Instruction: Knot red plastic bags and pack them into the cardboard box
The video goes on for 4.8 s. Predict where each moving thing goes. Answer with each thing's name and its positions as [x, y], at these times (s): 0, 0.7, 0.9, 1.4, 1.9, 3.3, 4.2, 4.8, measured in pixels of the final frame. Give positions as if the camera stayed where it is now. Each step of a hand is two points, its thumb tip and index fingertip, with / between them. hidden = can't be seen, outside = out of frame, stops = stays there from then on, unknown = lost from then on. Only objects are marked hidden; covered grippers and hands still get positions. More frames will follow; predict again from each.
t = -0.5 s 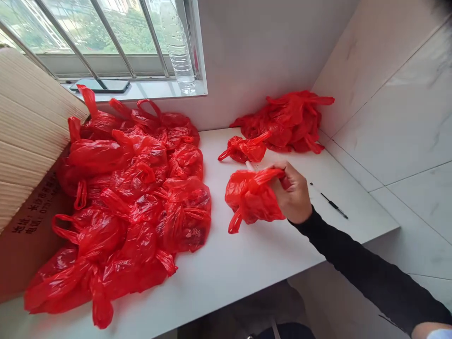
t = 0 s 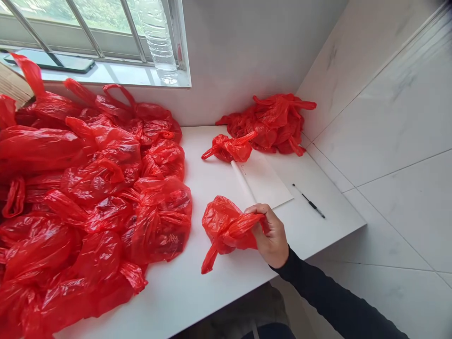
filled red plastic bag: [230, 226] [231, 228] [231, 228] [238, 232] [225, 243] [225, 234] [230, 245] [228, 235]
right hand: [251, 222]/[248, 218] [252, 224]/[247, 220] [253, 223]/[248, 220] [250, 240]/[259, 212] [260, 228]/[261, 214] [283, 227]/[281, 219] [255, 244]/[250, 218] [250, 221]/[253, 227]

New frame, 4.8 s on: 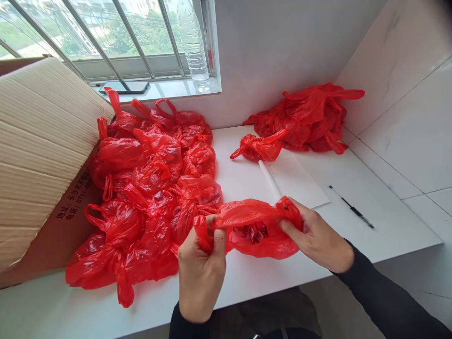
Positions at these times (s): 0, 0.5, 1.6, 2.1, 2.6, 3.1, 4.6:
filled red plastic bag: [256, 229] [260, 226] [270, 244] [236, 271] [242, 275] [235, 258] [255, 246]
left hand: [225, 227]/[223, 222] [240, 239]/[251, 234] [219, 241]/[236, 241] [262, 270]/[272, 271] [230, 245]/[258, 247] [258, 272]/[248, 270] [241, 260]/[247, 229]
right hand: [279, 218]/[281, 225] [285, 215]/[280, 198] [319, 218]/[302, 208] [279, 281]/[259, 233] [274, 262]/[272, 258] [280, 309]/[273, 287] [279, 234]/[267, 210]

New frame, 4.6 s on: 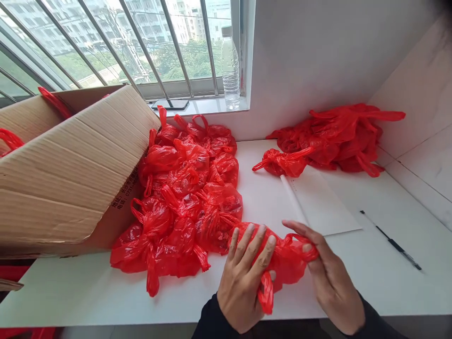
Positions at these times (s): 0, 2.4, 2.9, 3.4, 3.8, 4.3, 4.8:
filled red plastic bag: [277, 258] [221, 167] [219, 167] [218, 171] stops
filled red plastic bag: [283, 163] [283, 163] [283, 163] [283, 163] [276, 161] [279, 216] [282, 250]
left hand: [261, 269]/[270, 239] [220, 165]/[215, 157] [223, 165]/[222, 158] [222, 167]/[212, 149] [248, 213]/[249, 189] [254, 234]/[256, 213] [271, 249]/[277, 247]

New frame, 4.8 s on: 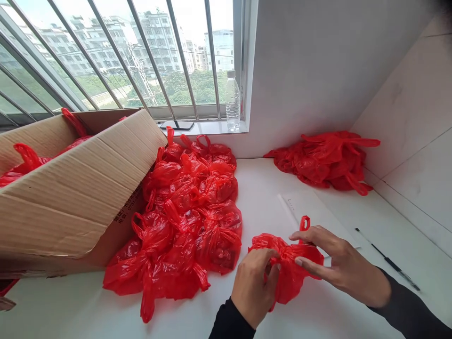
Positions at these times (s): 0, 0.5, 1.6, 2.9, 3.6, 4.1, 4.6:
filled red plastic bag: [284, 266] [290, 254] [278, 262] [277, 276] [272, 281] [271, 283] [277, 279]
left hand: [273, 265]/[279, 263] [261, 253]/[264, 258] [257, 276]/[244, 273] [259, 265]/[243, 245] [250, 263]/[246, 270] [247, 265]/[251, 271] [252, 270]/[251, 291]
right hand: [301, 257]/[295, 244] [328, 239]/[325, 239] unknown

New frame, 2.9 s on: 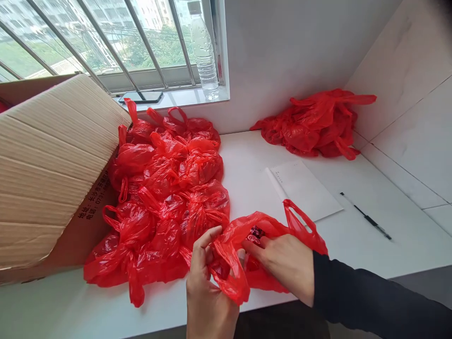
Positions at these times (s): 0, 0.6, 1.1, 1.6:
filled red plastic bag: [261, 252] [257, 258] [256, 260] [260, 260]
left hand: [239, 249]/[222, 231] [228, 250]/[226, 256] [225, 253]/[231, 257] [230, 258]/[230, 278]
right hand: [264, 254]/[251, 249] [268, 260]/[263, 254] [265, 268]/[254, 249] unknown

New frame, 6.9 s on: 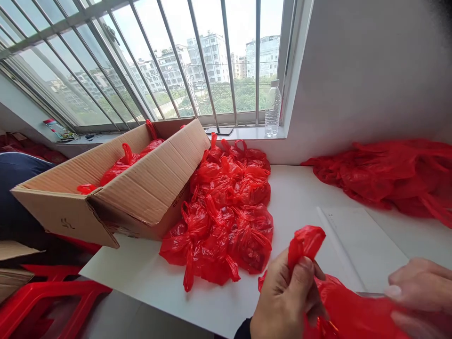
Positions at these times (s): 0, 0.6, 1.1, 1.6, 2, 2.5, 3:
filled red plastic bag: [339, 306] [325, 315] [313, 306] [324, 315] [315, 302] [301, 290] [304, 291]
left hand: [313, 266]/[324, 282] [329, 297]/[340, 310] [366, 330]/outside [334, 320]/[333, 273] [285, 322]/[290, 288] [312, 316]/[313, 283] [308, 314]/[311, 281]

